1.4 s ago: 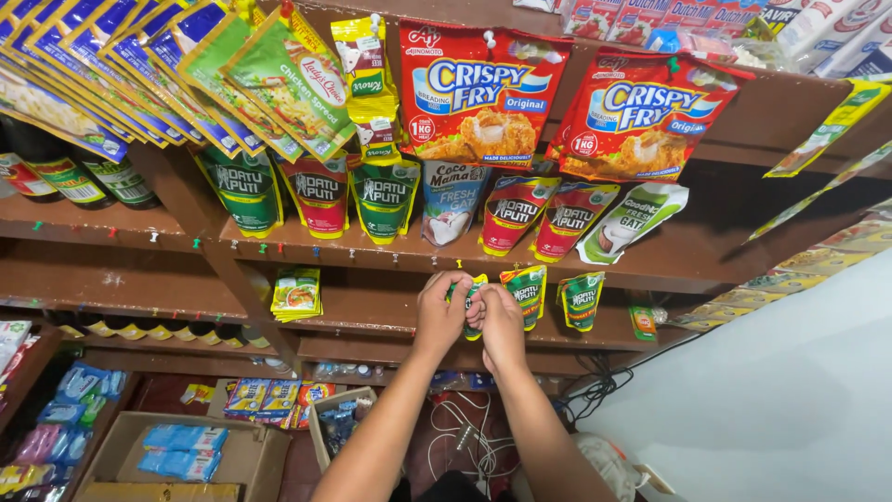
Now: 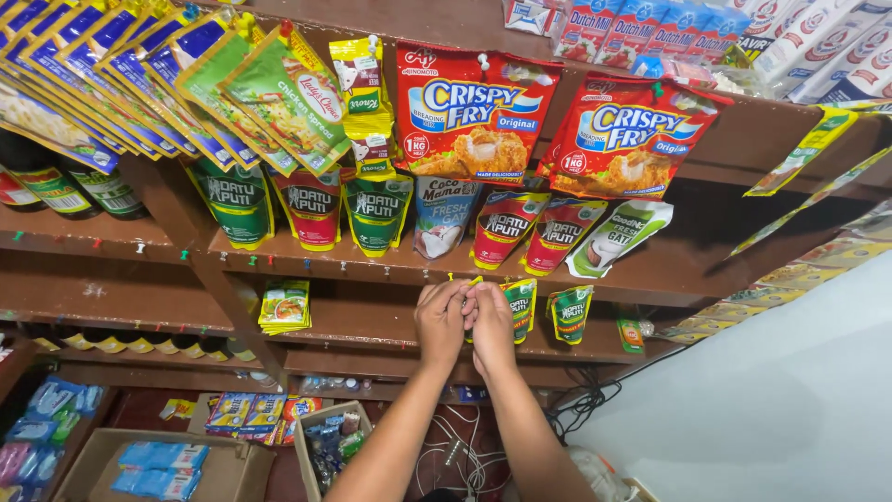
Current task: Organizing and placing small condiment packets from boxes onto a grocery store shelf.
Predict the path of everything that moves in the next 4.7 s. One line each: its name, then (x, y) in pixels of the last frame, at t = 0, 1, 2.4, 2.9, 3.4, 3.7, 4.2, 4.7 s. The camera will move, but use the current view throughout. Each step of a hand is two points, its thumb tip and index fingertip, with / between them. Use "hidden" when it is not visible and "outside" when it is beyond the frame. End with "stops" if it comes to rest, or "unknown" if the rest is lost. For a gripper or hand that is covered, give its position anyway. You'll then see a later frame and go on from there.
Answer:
left hand: (463, 290)/(465, 283) (461, 296)/(456, 285) (465, 306)/(463, 296) (467, 307)/(463, 298) (473, 344)/(465, 330) (491, 362)/(487, 349) (494, 423)/(481, 418) outside
right hand: (481, 287)/(470, 294) (479, 284)/(469, 294) (486, 286)/(489, 272) (482, 285)/(486, 272) (502, 345)/(498, 340) (527, 352)/(524, 346) (541, 409)/(539, 408) (460, 457)/(456, 459)

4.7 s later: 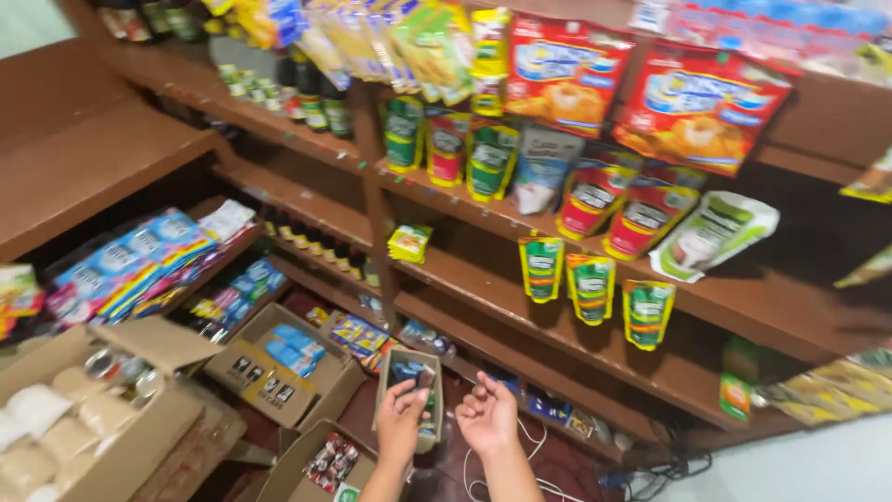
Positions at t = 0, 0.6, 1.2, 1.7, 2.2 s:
white and green sachet: hidden (330, 496) (330, 496) (362, 487) (362, 479)
left hand: (423, 395)/(415, 384) outside outside outside outside
right hand: (486, 377)/(483, 377) (378, 436)/(369, 439) (366, 473)/(364, 479) outside/(373, 479) (366, 489)/(367, 472)

